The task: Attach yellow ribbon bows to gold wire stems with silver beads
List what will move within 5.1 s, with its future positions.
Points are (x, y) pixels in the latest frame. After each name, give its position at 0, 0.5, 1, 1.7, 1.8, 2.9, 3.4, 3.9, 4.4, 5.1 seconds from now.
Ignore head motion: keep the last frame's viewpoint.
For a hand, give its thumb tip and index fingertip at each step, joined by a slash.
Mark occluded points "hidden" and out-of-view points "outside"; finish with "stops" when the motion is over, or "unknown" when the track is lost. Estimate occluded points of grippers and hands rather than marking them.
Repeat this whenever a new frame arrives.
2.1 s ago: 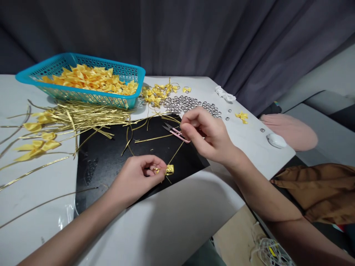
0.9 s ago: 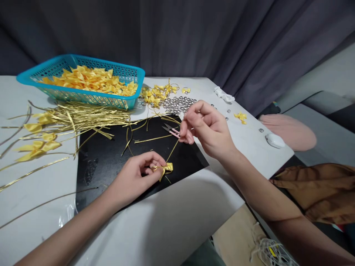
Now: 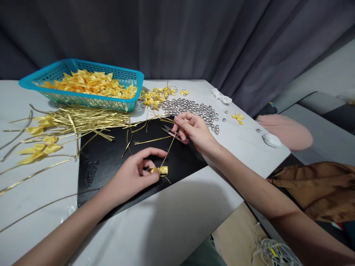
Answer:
yellow ribbon bow: (162, 171) (162, 167) (160, 162) (158, 159) (158, 158) (160, 154) (157, 148) (159, 150) (157, 152) (160, 148)
gold wire stem: (169, 149) (162, 157) (159, 154) (155, 150) (155, 150) (176, 157) (158, 166) (169, 144) hidden hidden
pink thread snips: (174, 134) (176, 133) (181, 129) hidden hidden (186, 135) stops
left hand: (162, 174)/(166, 156) (163, 170)/(167, 153) (161, 163)/(163, 147) (159, 160)/(159, 142) (160, 159)/(159, 141) (160, 156)/(156, 152) (160, 150)/(151, 147) (159, 151)/(154, 152) (158, 151)/(156, 150) (158, 151)/(156, 149)
right hand: (173, 116)/(176, 123) (173, 137)/(177, 131) (185, 126)/(182, 126) (172, 154)/(186, 157) (173, 151)/(186, 154) (196, 157)/(192, 159) (162, 158)/(162, 161) (176, 125)/(177, 133) (151, 155)/(159, 160) (156, 156)/(156, 161)

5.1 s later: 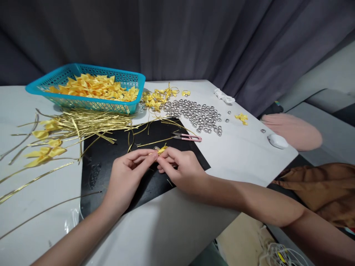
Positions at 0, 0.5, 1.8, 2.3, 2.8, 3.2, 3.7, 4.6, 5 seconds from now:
yellow ribbon bow: (161, 151) (152, 147) (165, 160) (156, 156) (156, 153) (156, 153) (160, 160) stops
gold wire stem: hidden (156, 162) (162, 170) (158, 165) (157, 164) (157, 165) (161, 169) (160, 171) (159, 171)
left hand: (159, 154)/(157, 152) (150, 147)/(148, 147) (164, 159)/(163, 158) (158, 155)/(144, 152) (156, 153)/(136, 159) (155, 153)/(134, 160) (161, 160)/(140, 163) (161, 160)/(137, 164) (159, 159)/(136, 165)
right hand: (157, 159)/(158, 164) (154, 157)/(158, 160) (163, 148)/(167, 152) (161, 159)/(160, 163) (164, 162)/(159, 165) (164, 165)/(159, 168) (164, 155)/(163, 158) (165, 161)/(164, 167) (165, 164)/(163, 168)

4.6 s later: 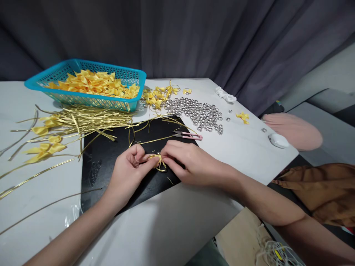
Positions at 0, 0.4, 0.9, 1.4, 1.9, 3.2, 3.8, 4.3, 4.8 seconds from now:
yellow ribbon bow: (159, 158) (158, 158) (157, 156) (158, 153) (157, 151) stops
gold wire stem: (161, 168) (159, 169) (157, 167) (155, 162) hidden hidden hidden hidden (153, 162)
left hand: (162, 158)/(138, 162) (160, 157)/(137, 162) (159, 155)/(135, 161) (159, 154)/(143, 155) (158, 151)/(153, 150) (158, 151)/(150, 148) (155, 150)/(138, 150) (154, 150)/(138, 151) (155, 150)/(136, 154)
right hand: (165, 159)/(164, 165) (166, 162)/(164, 166) (162, 164)/(161, 166) (156, 168)/(163, 167) (158, 158)/(163, 168) (156, 157)/(167, 168) (154, 163)/(155, 167) (153, 158)/(155, 163) (155, 153)/(162, 160)

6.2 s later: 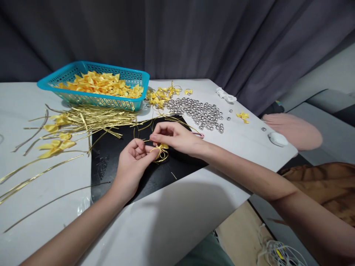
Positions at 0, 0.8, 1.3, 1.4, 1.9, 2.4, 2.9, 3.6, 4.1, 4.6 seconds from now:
yellow ribbon bow: (163, 149) (161, 148) (162, 146) (162, 146) (157, 155) (167, 154) stops
gold wire stem: (163, 159) (162, 158) (162, 156) (162, 157) (167, 161) (164, 145) (164, 144) (167, 165) (175, 151) (177, 147)
left hand: (162, 149)/(143, 151) (161, 149)/(143, 152) (161, 147)/(143, 151) (161, 149)/(144, 152) (165, 152)/(154, 155) (166, 156)/(155, 157) stops
right hand: (145, 140)/(156, 140) (140, 136)/(152, 136) (143, 126)/(155, 133) (143, 126)/(156, 133) (147, 143)/(156, 145) (146, 123)/(160, 126) (153, 114)/(167, 120) (159, 124)/(168, 125) (166, 129)/(180, 124) (162, 117)/(174, 119)

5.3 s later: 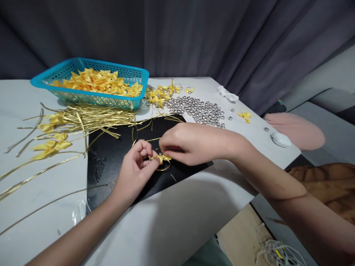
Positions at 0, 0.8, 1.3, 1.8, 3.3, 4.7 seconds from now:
yellow ribbon bow: (163, 158) (164, 157) (168, 154) (169, 156) (168, 159) (166, 155)
gold wire stem: (164, 168) (164, 168) (166, 145) (162, 144) (165, 142) (172, 160)
left hand: (163, 159)/(150, 156) (163, 155)/(150, 155) (168, 156)/(164, 153) (170, 158)/(168, 155) (170, 163)/(172, 154) (167, 156)/(165, 150)
right hand: (168, 151)/(172, 160) (165, 150)/(170, 156) (171, 140)/(165, 144) (161, 130)/(157, 132) (163, 129)/(159, 123) (185, 126)/(185, 133)

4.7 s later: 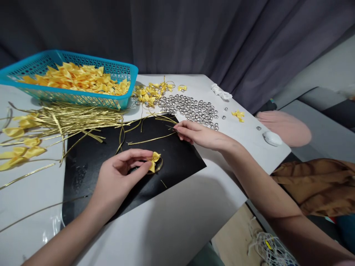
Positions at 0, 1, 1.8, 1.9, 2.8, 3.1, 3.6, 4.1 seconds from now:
yellow ribbon bow: (154, 160) (149, 159) (153, 157) (152, 156) (154, 168) (152, 169) (156, 174) (154, 175)
gold wire stem: (161, 166) (156, 161) (162, 160) (159, 162) (160, 175) (159, 177) (150, 162) (150, 161)
left hand: (155, 161)/(153, 155) (156, 163)/(154, 151) (154, 159)/(148, 145) (155, 159)/(149, 147) (158, 160)/(148, 150) (155, 160)/(153, 159) (159, 169)/(158, 152) (158, 172)/(156, 146)
right hand: (176, 127)/(176, 134) (164, 157)/(176, 157) (166, 152)/(178, 153) (166, 153)/(177, 153) (166, 149)/(177, 151) (168, 149)/(179, 151) (166, 159)/(179, 158) (160, 165)/(172, 165)

